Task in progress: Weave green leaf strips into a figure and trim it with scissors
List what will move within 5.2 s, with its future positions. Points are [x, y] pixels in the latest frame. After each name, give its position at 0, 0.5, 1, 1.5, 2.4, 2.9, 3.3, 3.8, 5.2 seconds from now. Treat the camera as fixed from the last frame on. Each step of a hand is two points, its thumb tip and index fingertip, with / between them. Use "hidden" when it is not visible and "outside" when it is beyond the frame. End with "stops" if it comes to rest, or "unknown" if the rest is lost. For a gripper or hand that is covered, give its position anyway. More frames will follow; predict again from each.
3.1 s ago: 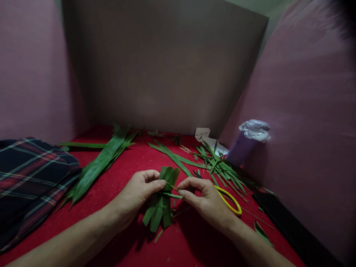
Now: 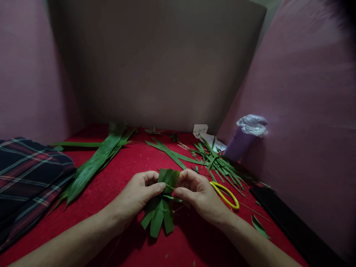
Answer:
right hand: [174, 191]/[180, 186] [172, 192]/[182, 189] [173, 189]/[183, 189] [172, 189]/[183, 190] [171, 192]/[183, 193] [172, 196]/[178, 191] [173, 192]/[179, 197] [174, 190]/[182, 193] [174, 191]/[182, 196]

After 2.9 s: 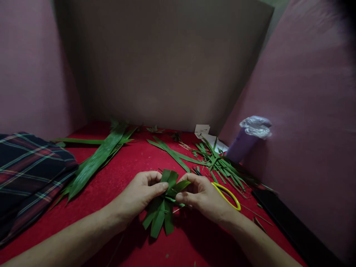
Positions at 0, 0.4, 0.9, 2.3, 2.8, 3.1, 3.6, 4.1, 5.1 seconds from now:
right hand: [175, 196]/[180, 190] [175, 192]/[181, 196] [177, 189]/[184, 193] stops

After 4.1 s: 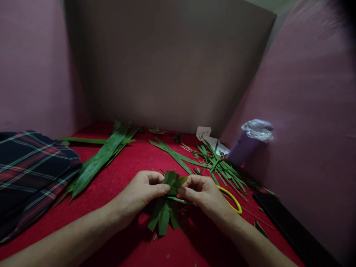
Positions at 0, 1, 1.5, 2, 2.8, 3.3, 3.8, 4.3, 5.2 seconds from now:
woven green leaf figure: [167, 200] [167, 199] [170, 199] [169, 200] [170, 200] [169, 200] [168, 198] [168, 198] [167, 207]
right hand: [178, 188]/[185, 193] [180, 190]/[185, 194] [180, 188]/[186, 192] [180, 189]/[188, 195] [181, 188]/[188, 193] [179, 188]/[186, 195] [178, 189]/[184, 193] [178, 188]/[185, 194] [177, 195]/[180, 197]

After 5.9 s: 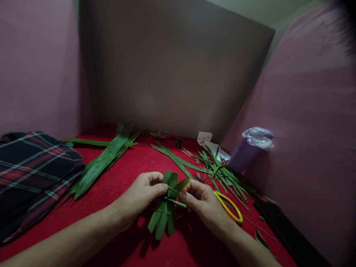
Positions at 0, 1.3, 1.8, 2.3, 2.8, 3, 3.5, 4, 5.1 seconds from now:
woven green leaf figure: [167, 201] [169, 195] [169, 196] [168, 197] [169, 198] [170, 200] [172, 204] [173, 208] [171, 206]
left hand: [171, 187]/[172, 189] [172, 184]/[176, 177] [173, 184]/[176, 177] [172, 180]/[175, 177] [173, 182]/[175, 181] [173, 183]/[176, 183] [175, 187]/[175, 189] [174, 191]/[176, 196] [175, 190]/[174, 194]
right hand: [179, 190]/[186, 198] [180, 188]/[188, 196] [180, 188]/[189, 197] [181, 189]/[189, 197] [181, 191]/[188, 197] [183, 191]/[188, 196] [185, 193]/[190, 197] [185, 196]/[189, 199] [182, 194]/[186, 186]

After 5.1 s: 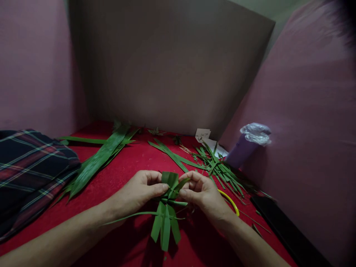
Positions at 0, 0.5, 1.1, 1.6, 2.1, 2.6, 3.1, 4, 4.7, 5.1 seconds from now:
woven green leaf figure: [167, 203] [166, 199] [167, 198] [167, 194] [168, 195] [169, 201] [169, 202] stops
left hand: [172, 187]/[171, 191] [172, 184]/[170, 187] [171, 186]/[167, 188] [168, 179]/[165, 184] [169, 180]/[165, 184] [172, 186]/[167, 191] [173, 185]/[168, 190] [174, 189]/[169, 192] [174, 188]/[168, 192] [172, 188]/[165, 191]
right hand: [178, 191]/[183, 183] [178, 188]/[181, 188] [178, 187]/[188, 197] [180, 186]/[187, 195] [179, 185]/[187, 195] [177, 188]/[187, 196] [177, 188]/[186, 197] [175, 193]/[185, 198] [177, 192]/[183, 196] [176, 194]/[183, 198]

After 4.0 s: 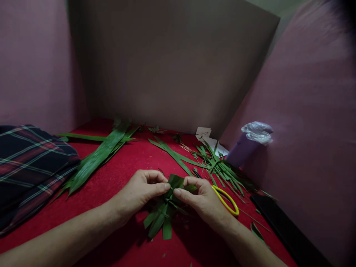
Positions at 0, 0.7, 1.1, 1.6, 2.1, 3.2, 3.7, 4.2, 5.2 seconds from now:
woven green leaf figure: [169, 202] [168, 202] [168, 202] [167, 204] [168, 201] [168, 201] [168, 205] [168, 211] [168, 212]
left hand: [173, 186]/[168, 190] [173, 186]/[167, 189] [171, 186]/[165, 189] [172, 190]/[164, 190] [171, 186]/[163, 189] [172, 185]/[168, 189] [173, 188]/[169, 191] [171, 194]/[167, 196] [172, 194]/[167, 196]
right hand: [175, 190]/[185, 196] [176, 190]/[182, 194] [175, 191]/[182, 195] [175, 194]/[176, 190] [174, 190]/[177, 193] [176, 192]/[180, 195] [176, 196]/[177, 198] [175, 202]/[174, 202] [177, 201]/[176, 205]

